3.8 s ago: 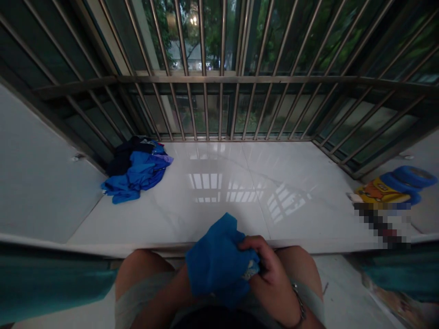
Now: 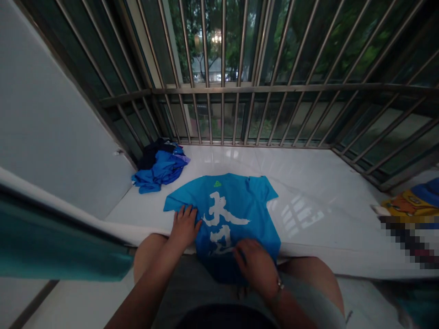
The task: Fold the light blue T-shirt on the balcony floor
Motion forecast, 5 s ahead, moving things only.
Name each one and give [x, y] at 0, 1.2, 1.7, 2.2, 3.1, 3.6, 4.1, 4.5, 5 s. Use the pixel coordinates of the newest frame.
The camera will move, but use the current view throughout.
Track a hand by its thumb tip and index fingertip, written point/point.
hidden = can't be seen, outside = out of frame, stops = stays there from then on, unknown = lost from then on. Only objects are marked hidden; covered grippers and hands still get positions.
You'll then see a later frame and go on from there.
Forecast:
light blue T-shirt: [230, 219] [235, 249] [184, 253] [232, 194] [241, 203] [237, 205] stops
left hand: [198, 220]/[197, 212] [239, 269]/[239, 252] unknown
right hand: [237, 251]/[237, 252] [255, 270]/[254, 222] [274, 245]/[270, 242] [280, 145]/[283, 138] [274, 249]/[260, 236] [261, 243]/[253, 228] [268, 205]/[273, 195] stops

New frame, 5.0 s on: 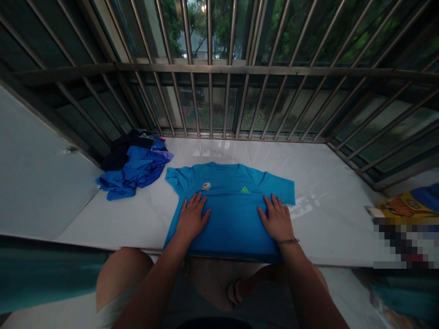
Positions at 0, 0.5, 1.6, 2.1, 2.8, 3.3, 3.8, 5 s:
left hand: [207, 209]/[205, 197] [207, 209]/[205, 197] [207, 209]/[206, 198] [203, 207]/[204, 201] [185, 179]/[186, 179] [189, 203]/[192, 195] [187, 195]/[187, 196] [182, 195]/[186, 196]
right hand: [259, 208]/[265, 197] [280, 190]/[295, 187] [248, 213]/[246, 203] [236, 185]/[241, 176] [240, 186]/[245, 177] [240, 186]/[245, 178] [241, 186]/[245, 178] [214, 211]/[215, 206]

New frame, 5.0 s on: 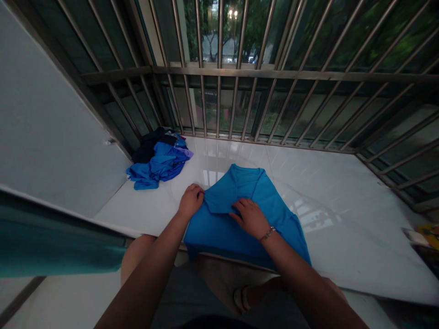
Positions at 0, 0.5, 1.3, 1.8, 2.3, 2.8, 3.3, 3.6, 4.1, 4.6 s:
right hand: [231, 212]/[232, 207] [221, 186]/[224, 175] [244, 197]/[248, 193] [256, 219]/[257, 219] [256, 220]/[255, 204] [268, 217]/[269, 202] [271, 216]/[272, 202] stops

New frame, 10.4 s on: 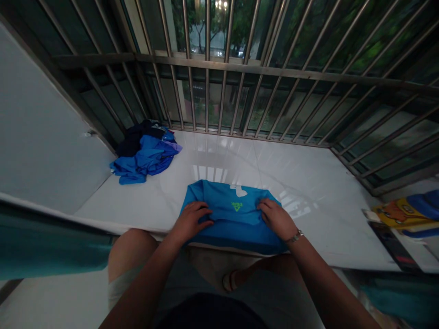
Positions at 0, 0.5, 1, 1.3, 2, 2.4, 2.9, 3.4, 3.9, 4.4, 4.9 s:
left hand: [210, 220]/[212, 213] [208, 217]/[212, 214] [210, 219]/[212, 217] [209, 218]/[212, 216] [207, 190]/[210, 187] [211, 177]/[210, 177] [207, 175]/[206, 175] [187, 218]/[191, 211] [189, 213]/[189, 206] [174, 236]/[184, 230] [178, 237]/[182, 236]
right hand: [265, 213]/[255, 209] [252, 222]/[248, 218] [252, 215]/[249, 211] [240, 211]/[238, 199] [264, 196]/[263, 188] [265, 190]/[264, 189] [276, 190]/[274, 187] [273, 237]/[270, 230] [271, 238]/[268, 237] [270, 249]/[274, 258] [288, 257]/[287, 268]

